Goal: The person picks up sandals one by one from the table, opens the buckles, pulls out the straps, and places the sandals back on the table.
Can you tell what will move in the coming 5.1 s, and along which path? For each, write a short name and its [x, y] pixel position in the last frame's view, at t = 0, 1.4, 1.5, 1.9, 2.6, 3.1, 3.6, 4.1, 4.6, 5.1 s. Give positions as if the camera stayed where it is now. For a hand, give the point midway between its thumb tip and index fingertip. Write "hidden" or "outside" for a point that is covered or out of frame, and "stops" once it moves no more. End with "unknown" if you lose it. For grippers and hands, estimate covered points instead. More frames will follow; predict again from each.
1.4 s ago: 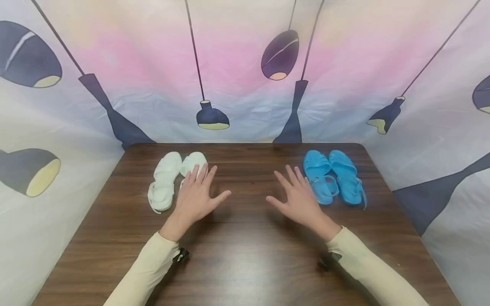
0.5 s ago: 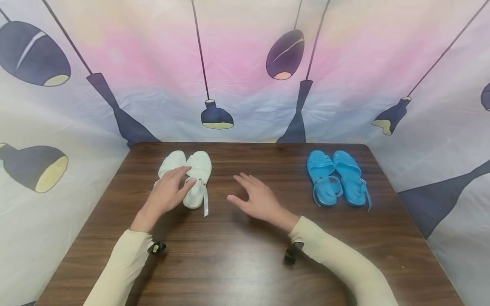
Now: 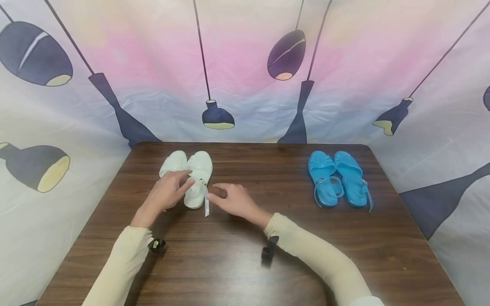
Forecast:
white sandal: [198, 178] [198, 180] [198, 180] [199, 180] [208, 181] [229, 181] [253, 193] [262, 199] stops
left hand: [185, 176] [184, 179] [184, 179] [187, 178] [198, 174] [218, 177] [240, 186] [250, 194] [250, 197] [250, 201]
right hand: [203, 190] [192, 192] [193, 192] [196, 191] [211, 186] [233, 189] [256, 198] [265, 208] [265, 210] [265, 216]

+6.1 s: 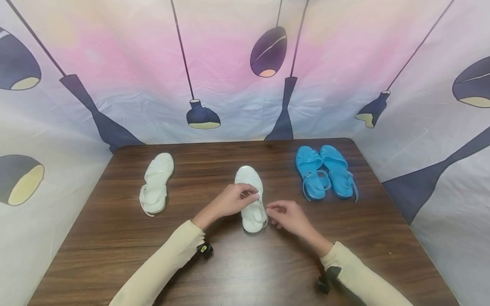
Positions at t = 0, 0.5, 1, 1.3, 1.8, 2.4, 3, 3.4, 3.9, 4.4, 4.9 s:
left hand: [252, 195] [257, 202] [255, 204] [254, 207] stops

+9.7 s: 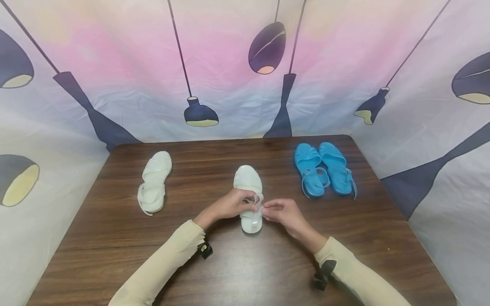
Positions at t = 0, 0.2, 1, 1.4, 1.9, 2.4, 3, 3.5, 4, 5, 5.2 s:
right hand: [257, 210] [256, 209] [257, 211] [257, 209] [257, 209] [258, 208] [255, 204] [255, 203] [255, 205] [271, 204] [274, 209]

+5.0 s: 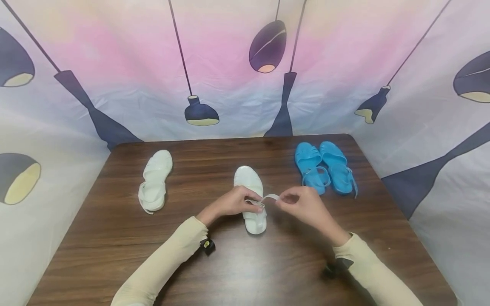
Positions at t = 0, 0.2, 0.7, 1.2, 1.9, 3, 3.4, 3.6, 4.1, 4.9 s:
left hand: [257, 209] [256, 208] [253, 203] [248, 201] [247, 201] [242, 200] [251, 202] [251, 203] [243, 200] [252, 198]
right hand: [272, 203] [274, 208] [279, 212] [257, 200] [250, 206] stops

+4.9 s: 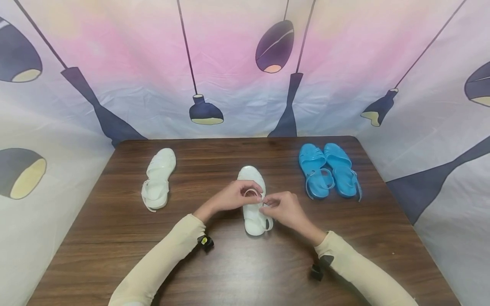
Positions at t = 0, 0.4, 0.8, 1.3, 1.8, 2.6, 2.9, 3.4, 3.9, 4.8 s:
left hand: [255, 199] [255, 204] [250, 203] [251, 205] [253, 207] [245, 206] [252, 207] [249, 208] [243, 204] [255, 191]
right hand: [255, 207] [256, 208] [256, 207] [255, 209] [255, 208] [256, 208] [256, 208] [257, 209] [258, 208] [270, 197]

